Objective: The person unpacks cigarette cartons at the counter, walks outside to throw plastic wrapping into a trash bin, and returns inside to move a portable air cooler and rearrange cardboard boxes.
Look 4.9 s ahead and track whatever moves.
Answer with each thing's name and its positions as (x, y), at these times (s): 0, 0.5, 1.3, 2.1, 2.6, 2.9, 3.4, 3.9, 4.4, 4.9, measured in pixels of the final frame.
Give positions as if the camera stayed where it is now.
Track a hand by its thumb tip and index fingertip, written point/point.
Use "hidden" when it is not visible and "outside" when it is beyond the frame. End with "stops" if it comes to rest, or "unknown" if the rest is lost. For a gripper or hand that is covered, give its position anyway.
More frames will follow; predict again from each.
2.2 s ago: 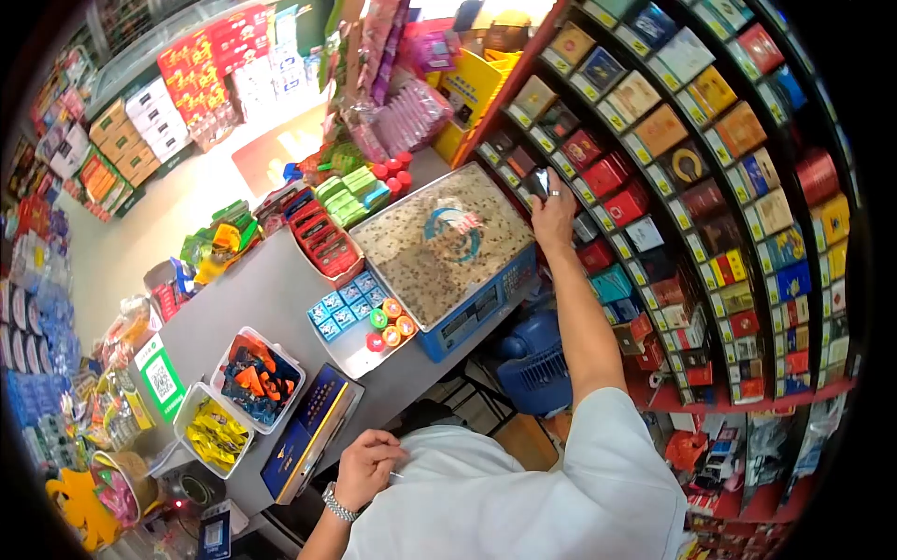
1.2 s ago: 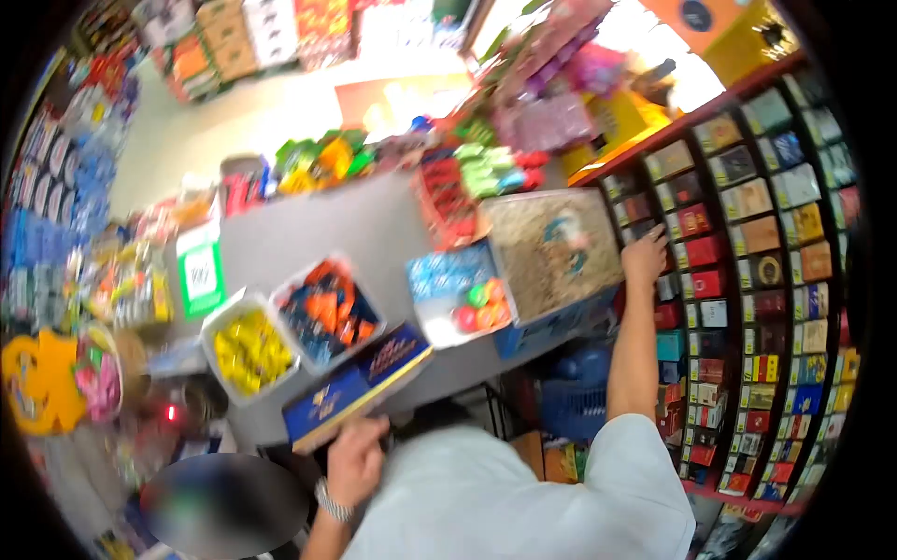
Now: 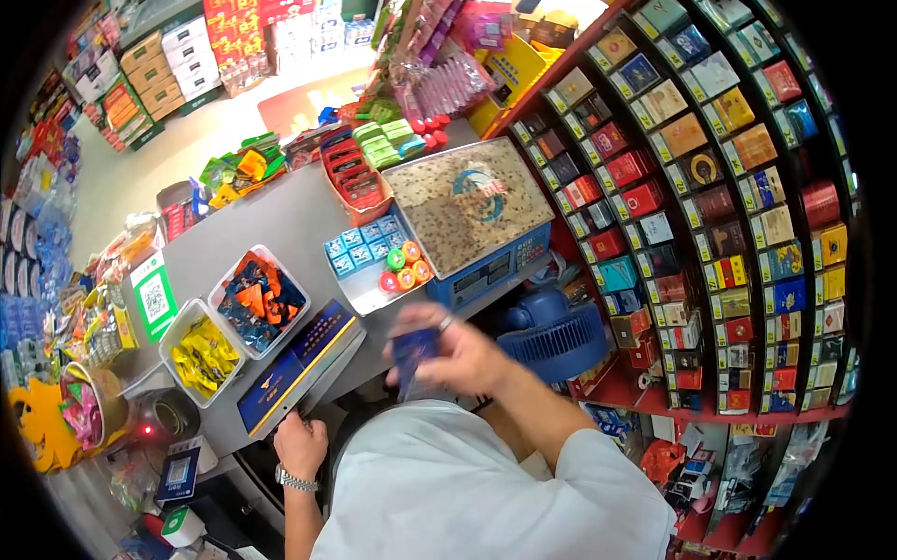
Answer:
dark blue cigarette carton: (300, 370) (303, 370) (301, 372) (290, 367) (301, 375) (307, 367) (311, 382) (314, 375) (310, 386) (317, 384)
dark blue cigarette packs: (415, 353) (560, 155) (567, 162) (568, 169) (568, 169) (568, 169) (568, 169) hidden hidden hidden
dark blue cigarette packs: hidden hidden hidden hidden hidden hidden (464, 319) (562, 165) stops
left hand: (312, 422)/(300, 419) (312, 421)/(302, 422) (309, 421)/(302, 405) (271, 434)/(250, 419) (297, 436)/(286, 420) (302, 431)/(290, 413) (303, 430)/(290, 411) (309, 427)/(292, 406) (298, 430)/(279, 417) (285, 434)/(288, 431)
right hand: (422, 379)/(402, 317) (556, 164)/(570, 146) (563, 172)/(584, 163) (304, 416)/(300, 402) (305, 422)/(299, 411) (324, 436)/(316, 416) (474, 349)/(465, 274) (561, 175)/(579, 156) (565, 173)/(586, 164) (339, 405)/(336, 387)

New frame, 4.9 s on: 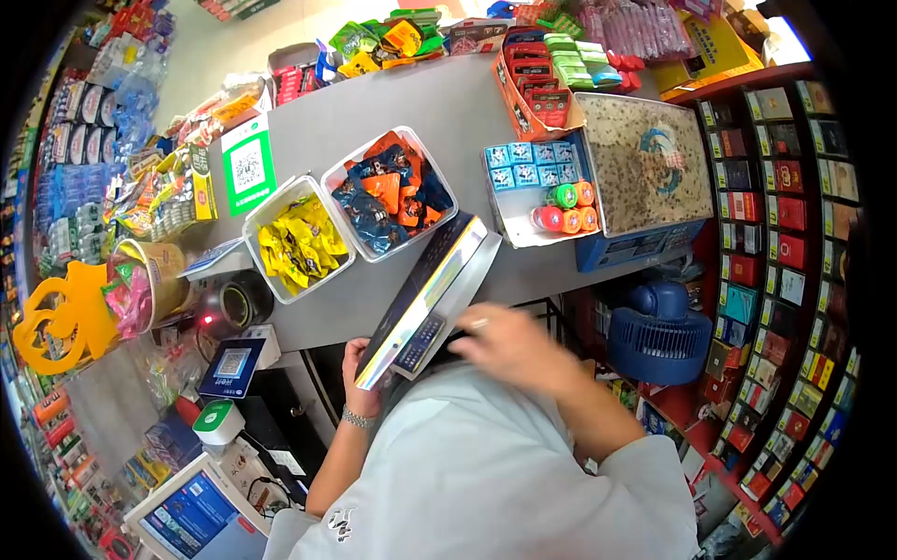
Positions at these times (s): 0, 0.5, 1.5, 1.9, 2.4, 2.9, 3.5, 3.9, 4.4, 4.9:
dark blue cigarette carton: (426, 301) (427, 297) (409, 301) (404, 306) (415, 308) (434, 299) (438, 298) (432, 304) (404, 309) (419, 318)
dark blue cigarette packs: hidden hidden (713, 217) (742, 167) (742, 172) (740, 177) (740, 177) (740, 177) hidden hidden
dark blue cigarette packs: (419, 344) (431, 383) (435, 360) (438, 348) (438, 342) (442, 359) (448, 386) (453, 410) (747, 181) (739, 179)
left hand: (372, 350)/(377, 347) (392, 355)/(382, 348) (370, 347)/(367, 344) (371, 348)/(366, 345) (380, 347)/(373, 345) (384, 346)/(379, 325) (395, 366)/(385, 343) (371, 364)/(370, 343) (371, 354)/(366, 337) (373, 355)/(367, 339)
right hand: (460, 347)/(462, 323) (415, 326)/(416, 320) (696, 226)/(711, 199) (735, 172)/(754, 168) (737, 175)/(759, 172) (543, 302)/(545, 298) (403, 366)/(402, 341) (464, 372)/(453, 332) (738, 185)/(759, 170) (734, 174)/(757, 172)

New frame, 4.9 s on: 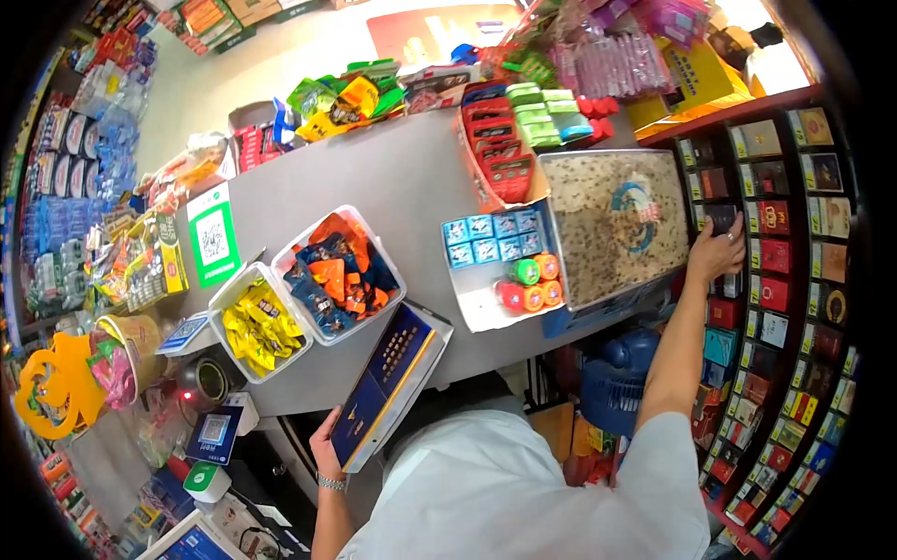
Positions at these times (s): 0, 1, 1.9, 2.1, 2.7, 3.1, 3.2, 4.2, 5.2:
dark blue cigarette carton: (388, 385) (396, 428) (377, 412) (343, 398) (421, 522) (402, 556) outside outside outside
dark blue cigarette packs: (719, 220) (727, 264) hidden hidden hidden hidden hidden hidden hidden
white tub of yellow snack packets: (261, 325) (245, 345) (604, 247) (629, 199) (589, 543) hidden hidden hidden hidden
white tub of orange and blue snack packets: (338, 274) (337, 268) (699, 217) (684, 205) hidden hidden hidden hidden hidden
crumpled clear plastic wrapping: hidden hidden hidden hidden hidden (466, 547) outside outside hidden
left hand: (345, 422)/(340, 406) (344, 442)/(338, 424) (325, 447)/(323, 429) (319, 455)/(323, 442) (415, 528)/(408, 511) (445, 551)/(456, 543) outside outside outside
right hand: (713, 217)/(739, 213) (295, 367)/(327, 354) (664, 251)/(667, 264) (666, 226)/(683, 232) (465, 531)/(365, 498) (426, 551)/(371, 551) outside outside outside

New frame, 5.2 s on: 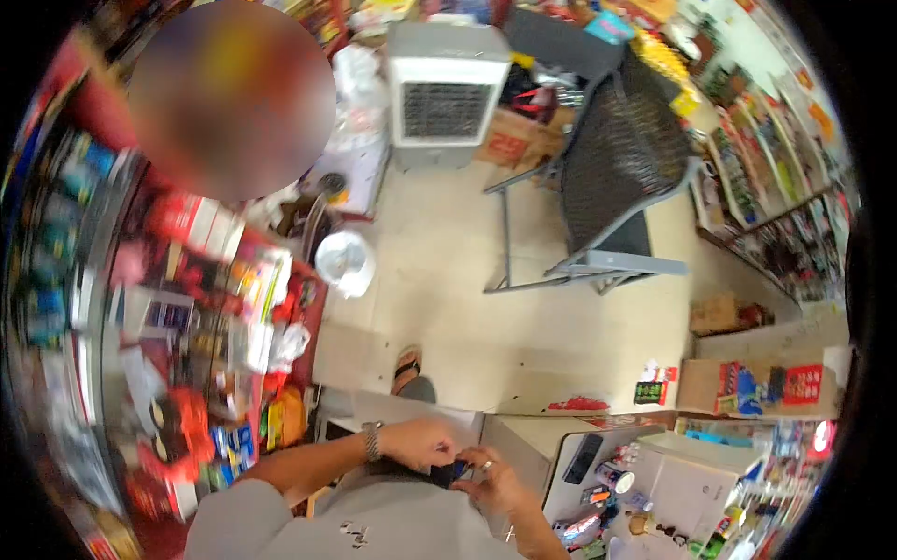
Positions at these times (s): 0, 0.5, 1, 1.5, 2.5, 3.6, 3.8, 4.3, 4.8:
dark blue cigarette carton: (421, 437) (517, 368) (592, 304) (605, 254) (597, 262) (583, 278) (583, 289) (584, 314) (628, 323)
left hand: (450, 461)/(448, 458) (504, 375)/(501, 372) (586, 316)/(580, 319) (610, 266)/(608, 274) (587, 306)/(580, 305) (584, 315)/(567, 318) (581, 322)/(565, 322) (579, 319)/(565, 318) (644, 300)/(648, 298)
right hand: (455, 483)/(465, 453) (510, 414)/(526, 374) (588, 359)/(605, 314) (594, 294)/(615, 280) (581, 327)/(587, 331) (578, 336)/(580, 333) (577, 341)/(579, 340) (582, 349)/(585, 350) (608, 330)/(602, 338)

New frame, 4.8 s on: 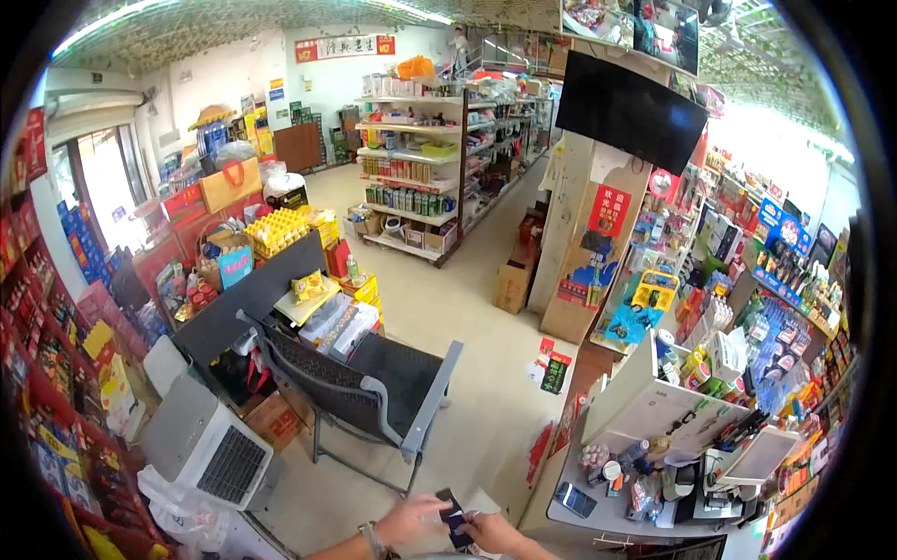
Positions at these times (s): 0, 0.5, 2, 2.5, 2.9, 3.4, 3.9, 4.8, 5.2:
dark blue cigarette carton: (460, 518) (450, 536) (474, 513) (432, 525) (428, 517) (411, 531) (391, 522) (389, 545) (387, 547)
crumpled clear plastic wrapping: hidden hidden (404, 518) (362, 522) (358, 530) (341, 541) hidden hidden hidden
left hand: (446, 517)/(447, 508) (440, 527)/(439, 525) (416, 520)/(413, 515) (357, 504)/(361, 501) (353, 514)/(351, 510) (344, 537)/(334, 529) (352, 498)/(343, 480) (419, 538)/(424, 526) (422, 541)/(431, 496)
right hand: (459, 527)/(465, 524) (468, 549)/(466, 543) (475, 518)/(492, 482) (509, 544)/(490, 534) (485, 527)/(503, 501) (465, 538)/(468, 529) (456, 530)/(452, 515) (435, 549)/(426, 522) (434, 524)/(428, 512)

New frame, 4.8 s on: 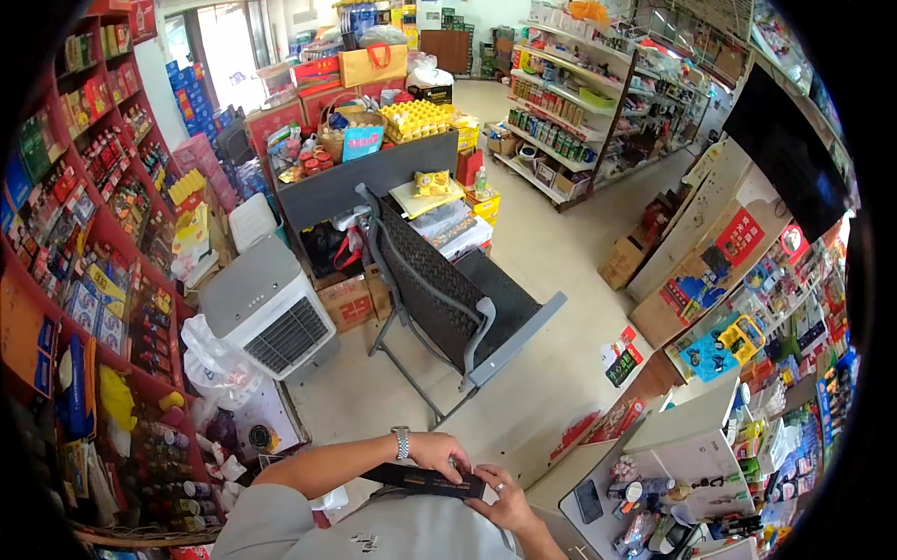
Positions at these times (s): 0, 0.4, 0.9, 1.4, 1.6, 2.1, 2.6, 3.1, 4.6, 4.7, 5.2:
dark blue cigarette carton: (425, 480) (424, 484) (415, 479) (423, 479) (424, 478) (429, 480) (425, 473) (465, 458) (446, 450) (448, 456) (444, 481)
left hand: (458, 485)/(465, 472) (464, 492)/(493, 448) (454, 479)/(486, 457) (464, 487)/(491, 463) (468, 487)/(494, 467) (471, 480)/(497, 461) (466, 478)/(471, 475) (475, 426)/(480, 422) (420, 480)/(422, 477) (413, 483)/(415, 480) (415, 498)/(416, 495)
right hand: (467, 502)/(475, 472) (481, 477)/(481, 462) (467, 477)/(473, 460) (475, 491)/(481, 473) (480, 489)/(483, 479) (480, 493)/(482, 486) (480, 496)/(478, 490) (489, 496)/(482, 480) (432, 495)/(431, 486) (425, 497)/(424, 491) (428, 507)/(430, 514)

